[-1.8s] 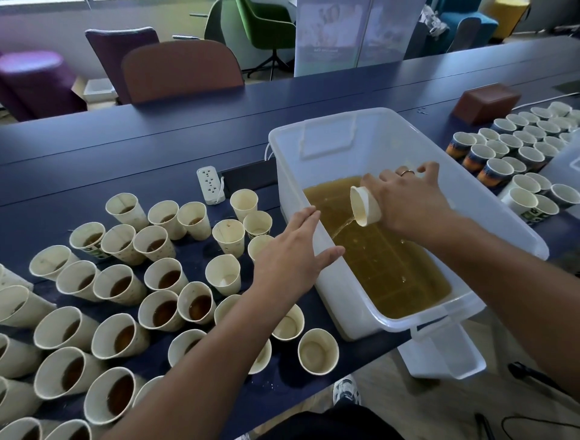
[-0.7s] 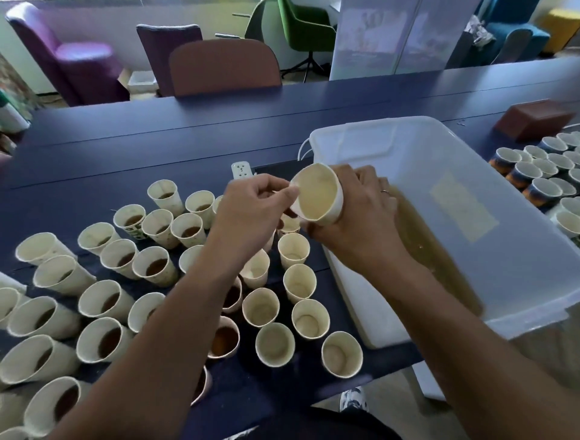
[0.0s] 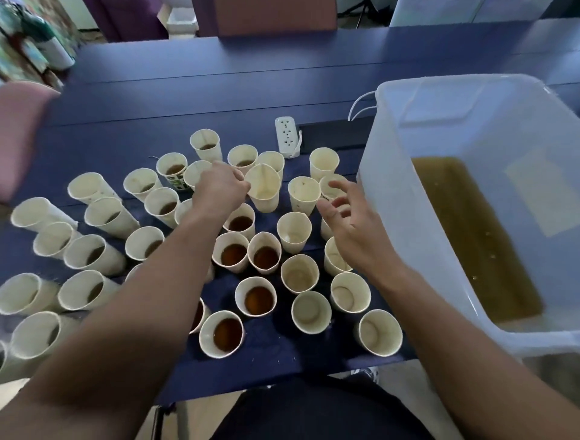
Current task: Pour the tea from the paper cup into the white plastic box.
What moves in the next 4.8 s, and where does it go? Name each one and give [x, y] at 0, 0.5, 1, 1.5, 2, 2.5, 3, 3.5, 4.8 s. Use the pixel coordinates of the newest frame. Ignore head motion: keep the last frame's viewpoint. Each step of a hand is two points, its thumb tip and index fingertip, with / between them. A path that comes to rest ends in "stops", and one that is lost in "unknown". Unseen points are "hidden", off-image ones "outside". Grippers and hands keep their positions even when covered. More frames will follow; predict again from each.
white paper cup: [263, 187] [269, 208] stops
white paper cup: [265, 253] [265, 253] [266, 254] [274, 233] [368, 212] [510, 188] [507, 207] [499, 204] [496, 194]
left hand: [245, 184]/[247, 189] [263, 203]/[248, 196] [261, 235]/[250, 243] [266, 207]/[260, 219] [368, 154]/[347, 184] [430, 196]/[433, 178] [447, 216]/[431, 180] stops
right hand: [321, 198]/[327, 183] [312, 230]/[318, 207] [300, 248]/[303, 225] [284, 275]/[296, 216] [327, 238]/[375, 184] [470, 218]/[520, 158] [493, 230]/[519, 188] [492, 221]/[511, 185] [516, 200]/[511, 166]

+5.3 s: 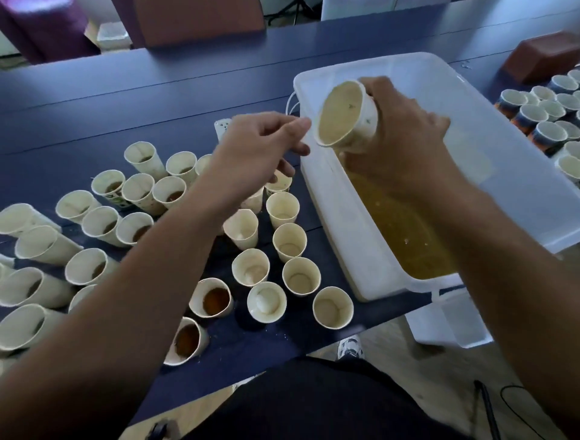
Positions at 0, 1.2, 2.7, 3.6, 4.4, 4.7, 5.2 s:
white paper cup: [348, 117] [205, 245] [213, 256] stops
white paper cup with orange dots: [180, 260] [180, 260] [160, 234] [389, 126] [415, 159] [412, 163] [403, 172]
left hand: [303, 120]/[309, 131] [163, 252]/[156, 252] [131, 220]/[130, 236] [313, 170]/[308, 161] [355, 192]/[344, 161] stops
right hand: [342, 149]/[356, 86] [215, 223]/[218, 228] [187, 253]/[187, 217] [355, 155]/[391, 110] [407, 177]/[427, 145] [410, 181]/[423, 149] [408, 184]/[413, 147]

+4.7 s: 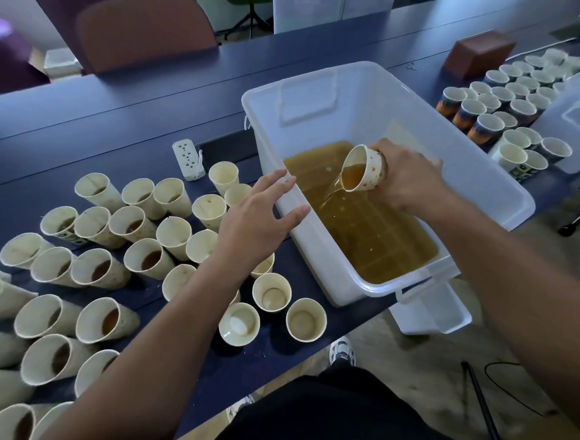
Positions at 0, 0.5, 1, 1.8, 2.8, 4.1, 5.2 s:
white paper cup with orange dots: [362, 169] [355, 178] [348, 187] [347, 169] [119, 303] hidden [135, 310]
white paper cup: [194, 326] [194, 326] [194, 326] [194, 326] [194, 326] [202, 286] [360, 158]
left hand: [307, 204]/[295, 175] [307, 203]/[295, 175] [307, 203]/[295, 175] [305, 200]/[298, 180] [88, 302]/[93, 306] [161, 283]/[156, 316] [289, 175]/[286, 163]
right hand: [362, 186]/[370, 154] [361, 189]/[360, 154] [367, 196]/[352, 159] [352, 190]/[358, 147] [183, 321]/[206, 315] [193, 276]/[217, 295] [334, 194]/[354, 139]

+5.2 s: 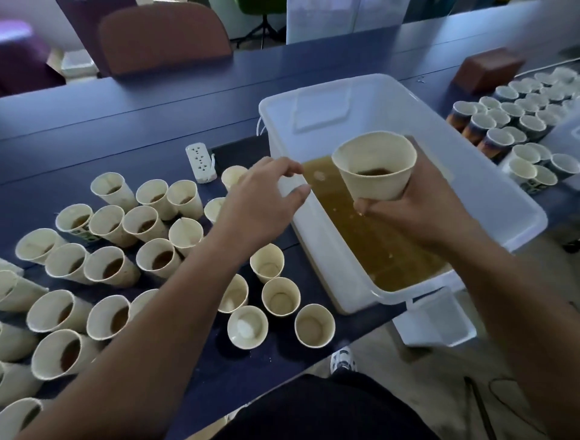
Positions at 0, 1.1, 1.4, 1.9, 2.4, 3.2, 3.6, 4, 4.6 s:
white paper cup: [375, 167] [385, 188] [386, 188] [382, 186] [385, 198] [194, 285] [172, 336] [184, 341] [186, 341]
left hand: [307, 181]/[304, 170] [323, 205]/[305, 170] [323, 205]/[305, 170] [323, 206]/[305, 171] [325, 204]/[306, 169] [163, 268]/[165, 269] [145, 327]/[146, 331] [145, 379]/[134, 368] [136, 385]/[140, 359]
right hand: [352, 201]/[374, 149] [392, 211]/[390, 172] [400, 198]/[389, 169] [405, 194]/[389, 163] [396, 214]/[390, 182] [190, 317]/[198, 257] [180, 311]/[176, 306] [193, 317]/[190, 315] [177, 313]/[183, 304]

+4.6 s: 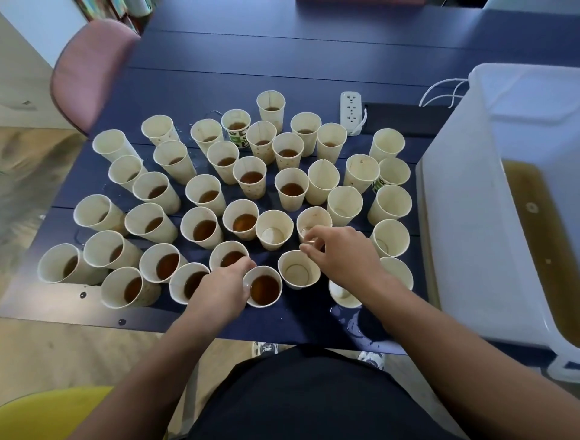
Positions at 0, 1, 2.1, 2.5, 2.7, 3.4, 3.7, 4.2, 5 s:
white paper cup: [263, 287] [370, 205] outside outside outside outside outside outside [397, 166]
left hand: [246, 281]/[254, 262] [351, 195]/[363, 181] [546, 237]/[530, 181] [546, 237]/[526, 171] [545, 236]/[527, 172] [544, 235]/[527, 172] [544, 235]/[527, 172] [544, 236]/[527, 172] [367, 152]/[373, 159]
right hand: [302, 242]/[306, 237] [328, 234]/[370, 180] outside outside outside outside outside outside [366, 211]/[403, 130]

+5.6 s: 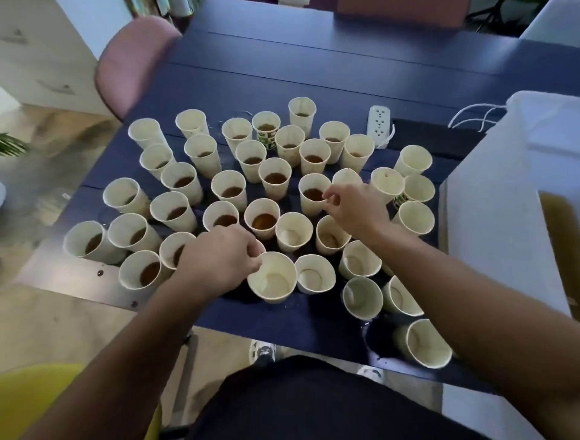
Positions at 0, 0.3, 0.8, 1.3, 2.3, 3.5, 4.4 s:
white paper cup: [272, 277] [274, 289] [276, 284] stops
white paper cup: [314, 193] [314, 193] [312, 195] [341, 168] outside outside outside
left hand: [260, 257]/[256, 266] [259, 271]/[255, 268] [257, 256]/[260, 246] [320, 213]/[311, 187] outside [573, 262]/[563, 194] [574, 263]/[561, 195]
right hand: [327, 200]/[323, 194] [323, 197]/[315, 197] [324, 193]/[320, 196] [351, 174]/[352, 171] outside outside outside

